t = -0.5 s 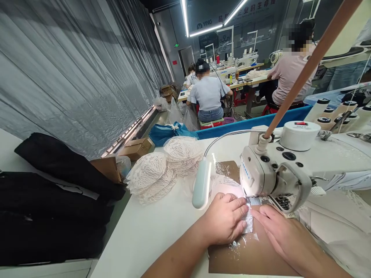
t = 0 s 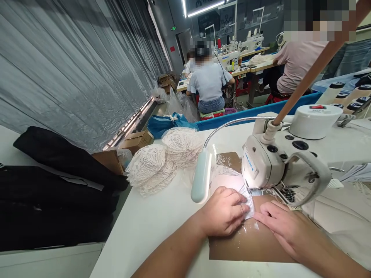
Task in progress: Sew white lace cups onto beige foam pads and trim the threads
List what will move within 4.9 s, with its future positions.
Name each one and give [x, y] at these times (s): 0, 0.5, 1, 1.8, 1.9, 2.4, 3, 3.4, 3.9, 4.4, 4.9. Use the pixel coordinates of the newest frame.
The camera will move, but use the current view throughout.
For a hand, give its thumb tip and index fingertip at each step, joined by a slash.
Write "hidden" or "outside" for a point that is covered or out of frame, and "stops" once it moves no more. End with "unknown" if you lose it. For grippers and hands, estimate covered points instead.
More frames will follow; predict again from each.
white lace cup piece with beige foam pads: [233, 192] [234, 192] [233, 192] [233, 190] [233, 190] [230, 184] [226, 179] [227, 177] [227, 200] [235, 200] [233, 197]
left hand: [246, 218]/[251, 209] [246, 220]/[252, 210] [242, 221]/[253, 217] [246, 212]/[252, 201] [247, 213]/[252, 200] [245, 209]/[252, 201] [241, 202]/[249, 193] [241, 201]/[245, 191] [250, 220]/[245, 216] [255, 224]/[255, 206] [248, 217]/[254, 205]
right hand: [276, 224]/[252, 217] [276, 224]/[255, 220] [273, 223]/[255, 221] [277, 226]/[257, 222] [277, 226]/[255, 221] [278, 217]/[251, 206] [279, 212]/[250, 197] [273, 212]/[249, 199] [273, 216]/[258, 213] [270, 224]/[264, 229] [269, 219]/[259, 218]

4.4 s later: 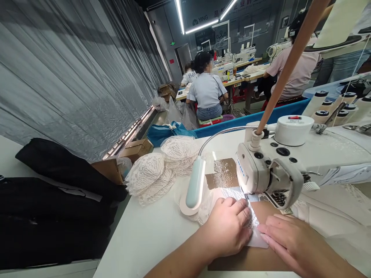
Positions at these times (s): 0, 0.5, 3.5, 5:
white lace cup piece with beige foam pads: [233, 207] [231, 203] [247, 260] [249, 277]
black thread snips: hidden hidden [294, 252] [272, 245]
left hand: [252, 231]/[252, 212] [246, 224]/[251, 211] [254, 240]/[250, 232] [266, 260]/[259, 255]
right hand: [267, 230]/[262, 236] [266, 225]/[257, 225] [290, 266]/[267, 237] [264, 247]/[258, 249]

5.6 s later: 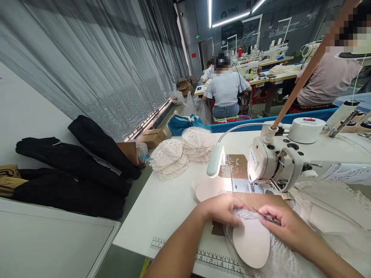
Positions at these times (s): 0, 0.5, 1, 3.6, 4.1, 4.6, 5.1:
white lace cup piece with beige foam pads: [250, 239] [255, 240] [256, 244] [229, 232] [231, 236] [240, 234] [235, 234]
black thread snips: [270, 219] [266, 216] [270, 219] [256, 207] [249, 213] [256, 209] [254, 210]
left hand: [244, 229]/[249, 220] [240, 210]/[245, 200] [260, 230]/[254, 224] [245, 217]/[243, 215] [247, 220]/[241, 221] [238, 232]/[238, 220] [238, 218]/[240, 205]
right hand: [258, 218]/[259, 222] [253, 215]/[256, 219] [260, 220]/[259, 225] [250, 205]/[242, 199] [245, 212]/[241, 217] [245, 209]/[248, 219] [243, 210]/[250, 220]

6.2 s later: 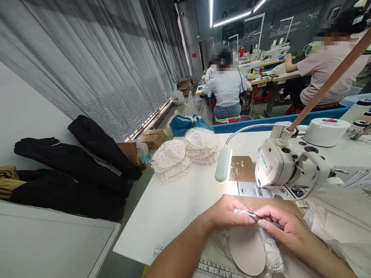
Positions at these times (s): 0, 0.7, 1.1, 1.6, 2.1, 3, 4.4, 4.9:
black thread snips: [264, 220] [265, 223] [258, 215] [268, 217] [270, 217] [259, 220] hidden hidden
left hand: [258, 225]/[251, 226] [263, 230]/[247, 229] [263, 234]/[257, 230] [238, 204]/[241, 203] [237, 198]/[242, 203] [258, 229]/[246, 229] [245, 244]/[247, 244] unknown
right hand: [259, 219]/[252, 222] [261, 222]/[256, 228] [256, 218]/[253, 219] [259, 216]/[263, 227] [260, 218]/[265, 226] [260, 219]/[256, 222] unknown

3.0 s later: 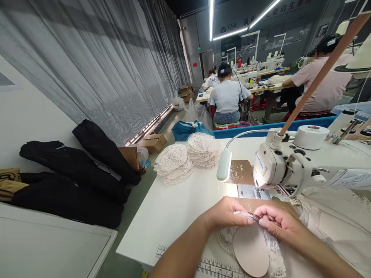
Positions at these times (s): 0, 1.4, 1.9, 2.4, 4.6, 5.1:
white lace cup piece with beige foam pads: [252, 247] hidden hidden [196, 207] [357, 213] [341, 215]
black thread snips: [257, 219] hidden hidden [209, 185] hidden hidden
left hand: [256, 225]/[246, 227] [245, 243]/[247, 243] unknown

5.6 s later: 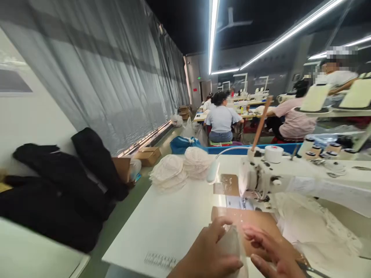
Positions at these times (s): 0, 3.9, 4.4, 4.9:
white lace cup with mesh: [230, 246] [244, 251] [244, 250] [244, 246]
left hand: [236, 273]/[231, 229] [246, 266]/[252, 252] [236, 268]/[241, 245] [236, 267]/[242, 255]

